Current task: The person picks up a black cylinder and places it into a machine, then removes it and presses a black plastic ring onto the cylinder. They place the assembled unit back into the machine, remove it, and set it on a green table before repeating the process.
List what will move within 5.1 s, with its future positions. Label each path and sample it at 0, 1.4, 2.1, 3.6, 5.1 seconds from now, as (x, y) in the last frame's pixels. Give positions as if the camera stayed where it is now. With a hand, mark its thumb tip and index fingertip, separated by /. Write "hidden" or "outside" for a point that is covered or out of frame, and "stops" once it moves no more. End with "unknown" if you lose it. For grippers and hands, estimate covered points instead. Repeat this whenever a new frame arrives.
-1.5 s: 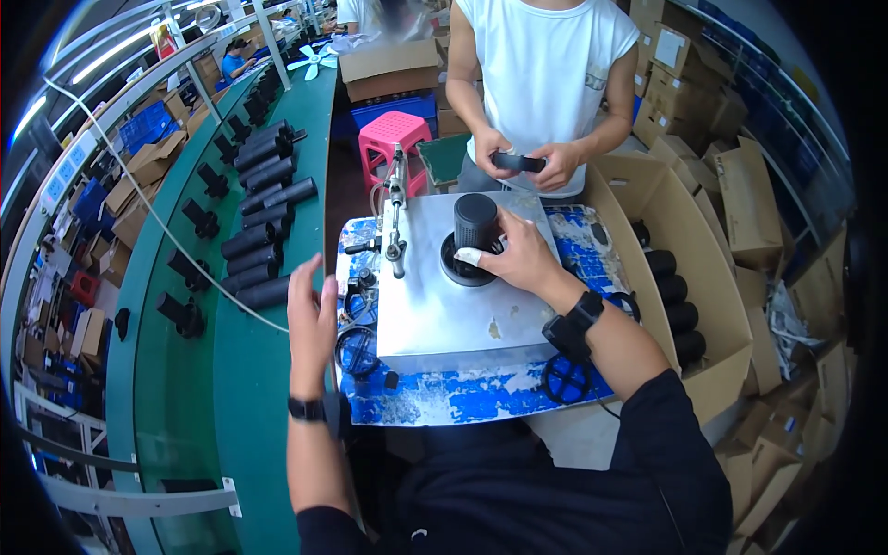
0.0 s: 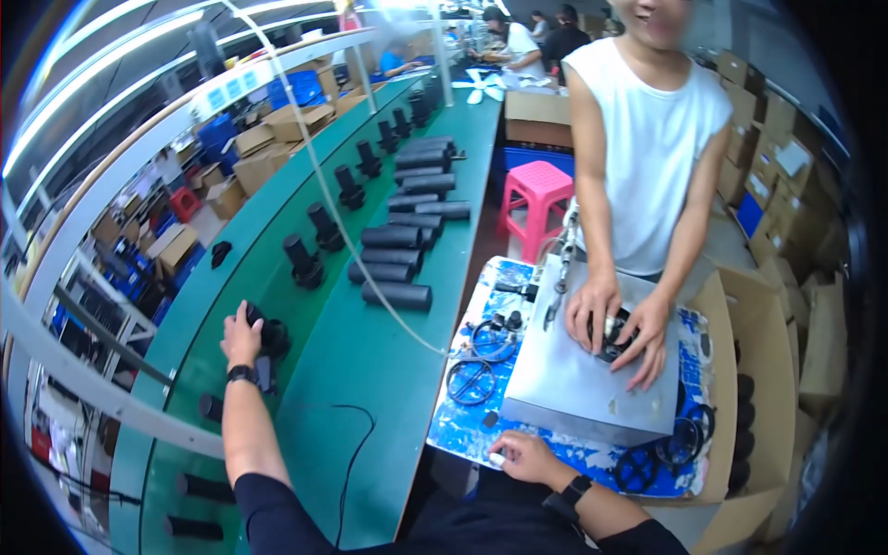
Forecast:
black perforated cylinder: (259, 327) (295, 269) stops
black perforated cylinder: (212, 407) (532, 422) (527, 452) (625, 310) (633, 314)
left hand: (258, 325)/(236, 307) (472, 466)/(510, 449) (495, 465)/(506, 432) (494, 454)/(501, 432) (478, 457)/(488, 438)
right hand: (499, 457)/(493, 451) (530, 425)/(523, 404) (530, 459)/(547, 419) (618, 313)/(641, 274) (617, 314)/(635, 273)

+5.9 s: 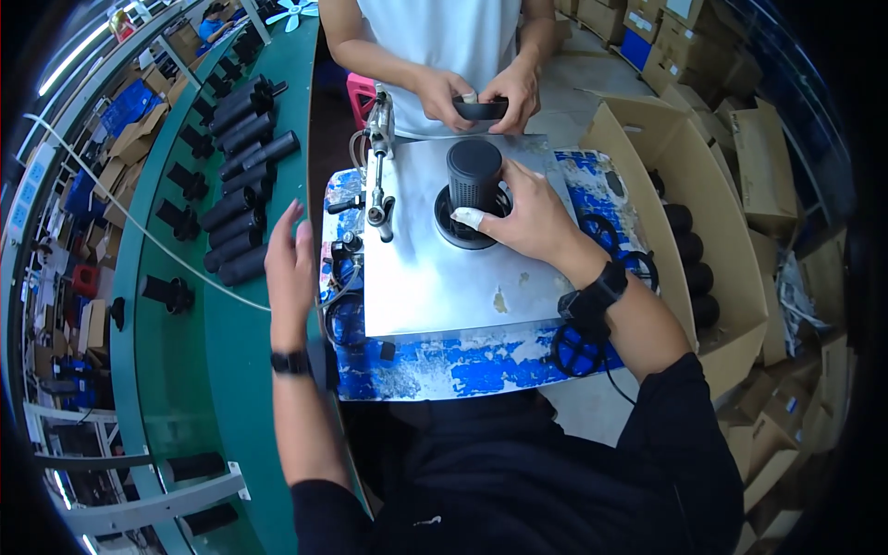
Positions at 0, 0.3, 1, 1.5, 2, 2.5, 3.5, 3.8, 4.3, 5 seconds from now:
black perforated cylinder: (473, 183) (636, 77) (341, 412) (143, 366) (137, 337) stops
black perforated cylinder: (191, 468) (191, 468) (191, 468) (191, 468) (186, 444) (383, 429) (511, 168) (496, 157) (482, 176) (482, 180)
left hand: (308, 226)/(307, 211) (328, 435)/(316, 411) (354, 451)/(324, 448) (158, 340)/(142, 341) (191, 435)/(167, 420) (398, 430)/(352, 361) (340, 368)/(342, 358) (340, 368)/(341, 359) (340, 371)/(341, 362) (335, 352)/(338, 342)
right hand: (470, 211)/(481, 165) (455, 252)/(463, 187) (372, 424)/(357, 417) (434, 388)/(427, 386) (430, 389)/(424, 387) (405, 434)/(396, 371) (492, 180)/(504, 152) (475, 179)/(497, 147) (468, 202)/(488, 155) (477, 206)/(487, 151)

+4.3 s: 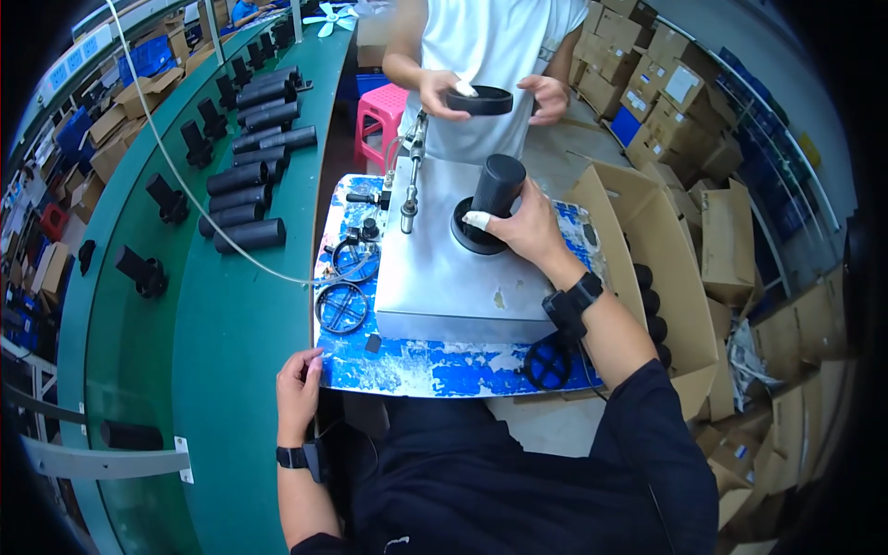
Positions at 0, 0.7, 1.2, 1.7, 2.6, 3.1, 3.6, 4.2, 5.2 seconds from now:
black perforated cylinder: (494, 197) (495, 199) (495, 200) (654, 113) (120, 326) (125, 290) stops
black perforated cylinder: (132, 436) (132, 436) (132, 436) (132, 436) (132, 436) (174, 411) (238, 374) (419, 357) (522, 193)
left hand: (319, 359)/(320, 351) (328, 332)/(331, 324) (356, 196)/(349, 196) (336, 401)/(326, 370) (149, 305)/(120, 289) (123, 345)/(97, 329) (216, 348)/(199, 292) (424, 410)/(410, 354) (411, 394)/(410, 357)
right hand: (477, 217)/(498, 183) (485, 221)/(499, 179) (476, 225)/(491, 184) (615, 160)/(607, 94) (400, 391)/(390, 381) (400, 380)/(395, 376) (359, 368)/(349, 337) (408, 380)/(417, 332) (510, 199)/(522, 178)

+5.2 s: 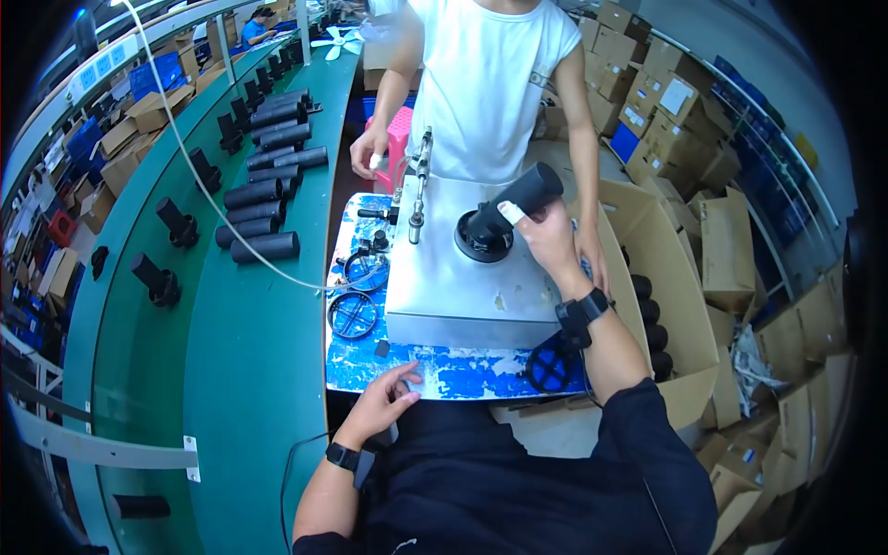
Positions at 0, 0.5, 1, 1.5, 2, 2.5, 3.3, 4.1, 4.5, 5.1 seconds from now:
black perforated cylinder: (513, 203) (490, 209) (489, 214) (483, 215) (485, 222) (483, 222) (492, 210) (662, 181) (376, 443) (352, 446)
left hand: (416, 397)/(416, 362) (411, 395)/(411, 365) (414, 394)/(417, 366) (411, 392)/(416, 368) (410, 391)/(415, 368) (410, 391)/(415, 369) (350, 233)/(352, 226) (351, 392)/(341, 364) (399, 473)/(406, 467) (406, 479)/(340, 481)
right hand: (505, 211)/(516, 192) (472, 221)/(504, 191) (479, 232)/(493, 191) (471, 205)/(480, 185) (472, 196)/(485, 186) (466, 196)/(479, 184) (474, 246)/(488, 221) (680, 224)/(629, 145) (388, 437)/(373, 432) (388, 422)/(395, 406)

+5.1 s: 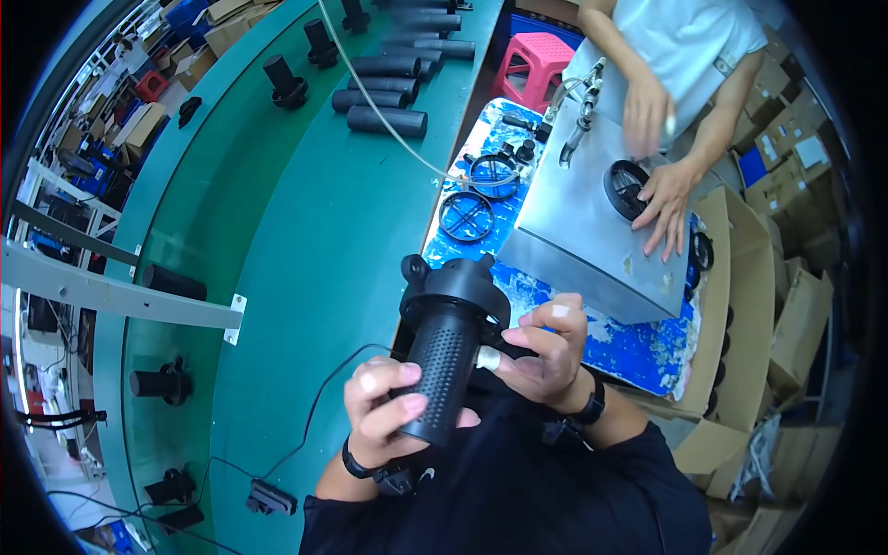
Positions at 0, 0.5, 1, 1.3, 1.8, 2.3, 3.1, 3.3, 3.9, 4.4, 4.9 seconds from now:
black perforated cylinder: (443, 364) (416, 347) (345, 265) (261, 148) (278, 98) stops
black perforated cylinder: (175, 283) (175, 283) (175, 283) (175, 283) (230, 260) (335, 224) (632, 246) (701, 169) (676, 167) (660, 170) (670, 182)
left hand: (479, 417)/(420, 404) (461, 406)/(378, 353) (359, 269)/(296, 239) (272, 135)/(240, 123) (188, 230)/(172, 209) (329, 211)/(327, 172) (511, 312)/(516, 267) (493, 282)/(498, 261) stops
right hand: (482, 346)/(509, 335) (472, 342)/(493, 327) (497, 317)/(497, 302) (497, 320)/(498, 312) (496, 312)/(498, 306) (490, 311)/(491, 285) (609, 257)/(628, 225) (685, 167)/(692, 157) (651, 168)/(676, 156) (634, 187)/(655, 153) (659, 140)/(682, 121)

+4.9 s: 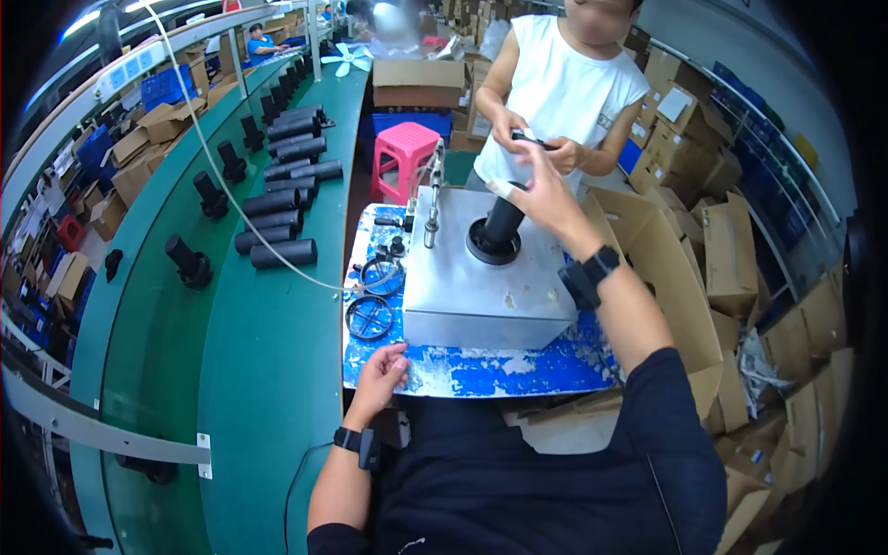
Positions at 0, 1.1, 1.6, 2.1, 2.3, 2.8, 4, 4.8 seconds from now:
black perforated cylinder: (504, 219) (493, 225) (493, 225) (505, 212) (504, 212) (502, 209) (387, 415) (374, 398)
left hand: (406, 361)/(408, 347) (403, 361)/(405, 348) (402, 362)/(404, 349) (385, 276)/(387, 269) (382, 222)/(380, 220) (376, 224)/(372, 215) (428, 446)/(381, 445) (396, 444)/(397, 436)
right hand: (497, 188)/(515, 160) (483, 202)/(494, 196) (477, 210)/(491, 197) (494, 243)/(507, 215) (494, 247)/(501, 213) (485, 241)/(498, 209) (411, 401)/(401, 393) (407, 406)/(399, 363)

